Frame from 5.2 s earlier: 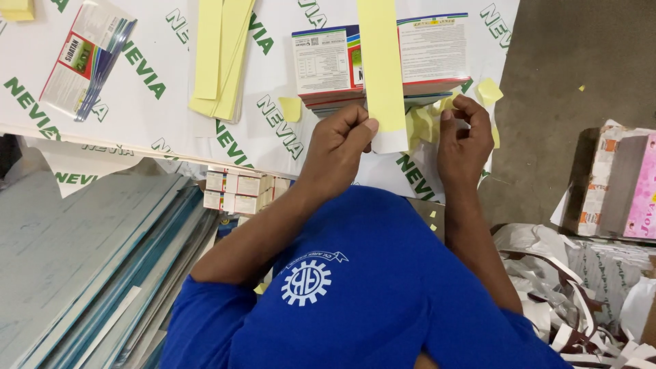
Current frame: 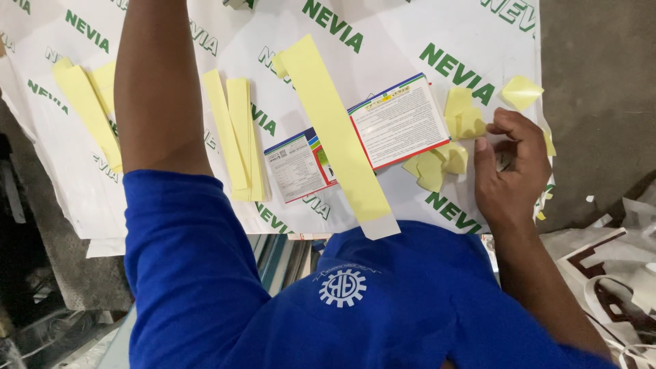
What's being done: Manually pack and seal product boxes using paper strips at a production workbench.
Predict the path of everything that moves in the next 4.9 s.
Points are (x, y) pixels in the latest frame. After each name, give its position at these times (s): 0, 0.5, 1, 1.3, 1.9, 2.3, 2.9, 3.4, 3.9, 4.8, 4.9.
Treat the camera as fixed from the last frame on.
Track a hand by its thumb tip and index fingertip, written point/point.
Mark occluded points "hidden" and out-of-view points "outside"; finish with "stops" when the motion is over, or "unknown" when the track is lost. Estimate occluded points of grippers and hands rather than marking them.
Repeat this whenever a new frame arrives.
stack of Sidatan labels: hidden outside outside outside (148, 15) (162, 20) (291, 169) (343, 121) (334, 140) (329, 135) (332, 130)
right hand: (481, 138)/(495, 120) outside outside outside outside outside (451, 123)/(416, 66) (440, 106)/(451, 24) (451, 104)/(464, 31) (442, 112)/(435, 64) (447, 104)/(439, 69)

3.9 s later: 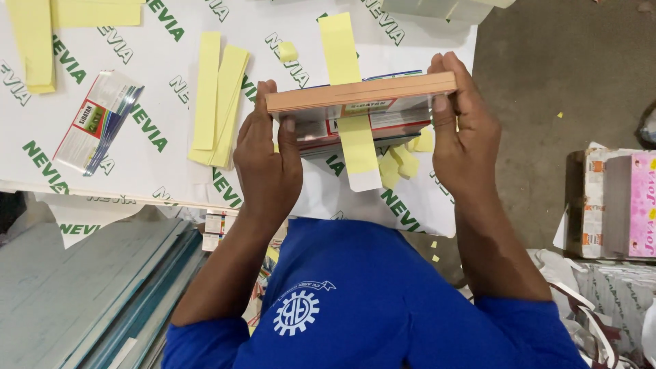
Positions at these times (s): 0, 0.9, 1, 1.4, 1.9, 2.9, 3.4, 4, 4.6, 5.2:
yellow-backed white paper strip: (355, 125) (355, 125) (355, 125) (355, 125) (355, 125) (355, 125) (355, 125) (336, 61) (334, 91) (334, 92)
stack of Sidatan labels: (363, 99) (358, 97) (359, 95) (354, 87) (343, 90) (344, 88) (341, 89) (338, 95) (332, 92) (334, 91)
left hand: (287, 121)/(258, 80) (283, 122)/(258, 87) (278, 119)/(259, 85) (266, 111)/(259, 95) (270, 105)/(265, 118) (276, 107)/(265, 117) (322, 126)/(321, 106) (316, 131)/(321, 116) (323, 130)/(320, 114) (321, 126)/(312, 108)
right hand: (436, 97)/(451, 59) (436, 94)/(435, 70) (436, 94)/(433, 78) (440, 82)/(443, 77) (424, 76)/(421, 76) (419, 79)/(422, 79) (418, 80)/(429, 73) (336, 32)/(348, 31) (345, 108)/(341, 102) (350, 109)/(338, 102)

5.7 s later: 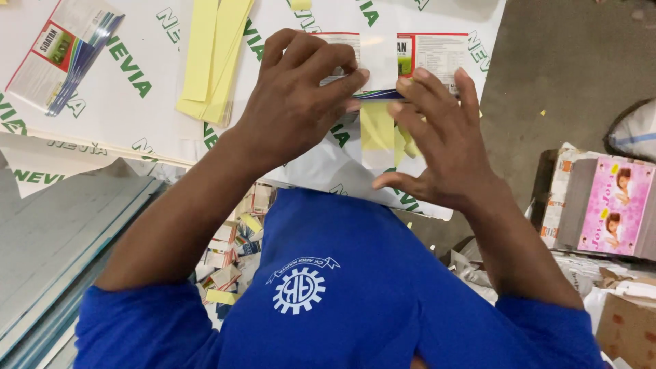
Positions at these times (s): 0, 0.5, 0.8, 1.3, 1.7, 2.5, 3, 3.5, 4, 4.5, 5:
yellow-backed white paper strip: (378, 70) (378, 90) (378, 80) (376, 69) (381, 79) (387, 74) stops
yellow-backed white paper strip: (200, 46) (200, 46) (200, 46) (200, 46) (200, 46) (205, 35) (143, 23) (430, 50) (381, 58) (329, 59) (324, 66)
left hand: (349, 109)/(357, 80) (347, 112)/(360, 87) (347, 114)/(358, 90) (352, 108)/(353, 85) (353, 110)/(367, 91) (207, 82)/(174, 86) (172, 69)/(163, 83) (363, 144)/(362, 132) (371, 140)/(372, 142) (377, 142)/(376, 143) (382, 142)/(380, 135)
right hand: (380, 166)/(391, 110) (382, 77)/(403, 67) (379, 69)/(397, 63) (379, 62)/(397, 63) (369, 43)/outside (485, 128)/(494, 125) (434, 154)/(441, 150) (375, 151)/(385, 137) (386, 141)/(399, 121) (384, 139)/(403, 119) (391, 129)/(417, 121)

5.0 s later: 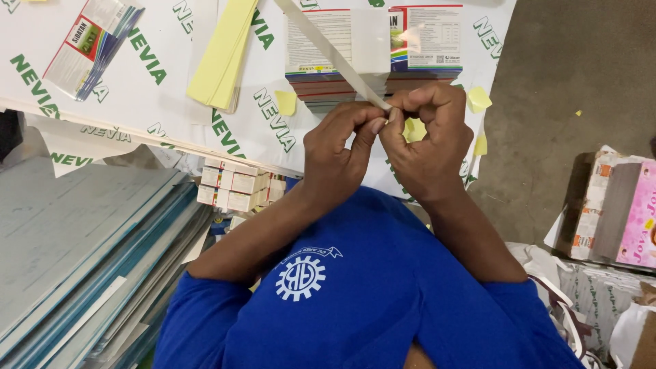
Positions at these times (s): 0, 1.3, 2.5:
yellow-backed white paper strip: (328, 49) (362, 44) (380, 55)
left hand: (381, 120)/(379, 113) (381, 120)/(380, 112) (364, 110)/(365, 128)
right hand: (393, 110)/(416, 101) (386, 109)/(392, 103) (433, 115)/(433, 119)

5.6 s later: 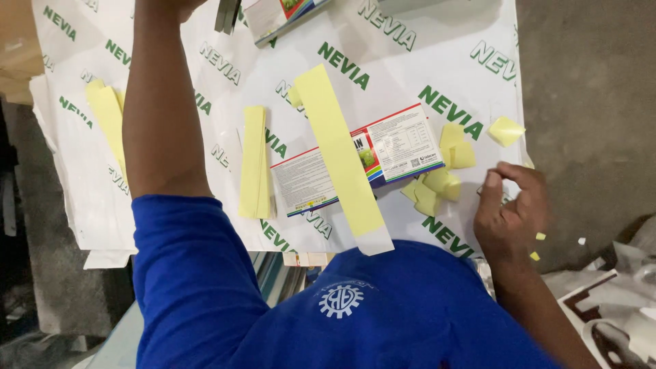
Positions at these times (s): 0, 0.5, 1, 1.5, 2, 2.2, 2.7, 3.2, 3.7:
stack of Sidatan labels: hidden (267, 78) (279, 184) (305, 175) (298, 199) (302, 182) (309, 171) (296, 173) (301, 151)
right hand: (493, 173)/(499, 170) (465, 108)/(426, 82) (399, 202)/(383, 174) (399, 162)/(398, 123) (393, 175)/(410, 134) (400, 171)/(404, 119) (415, 151)/(414, 142) (403, 155)/(403, 134) (403, 113)/(404, 102)

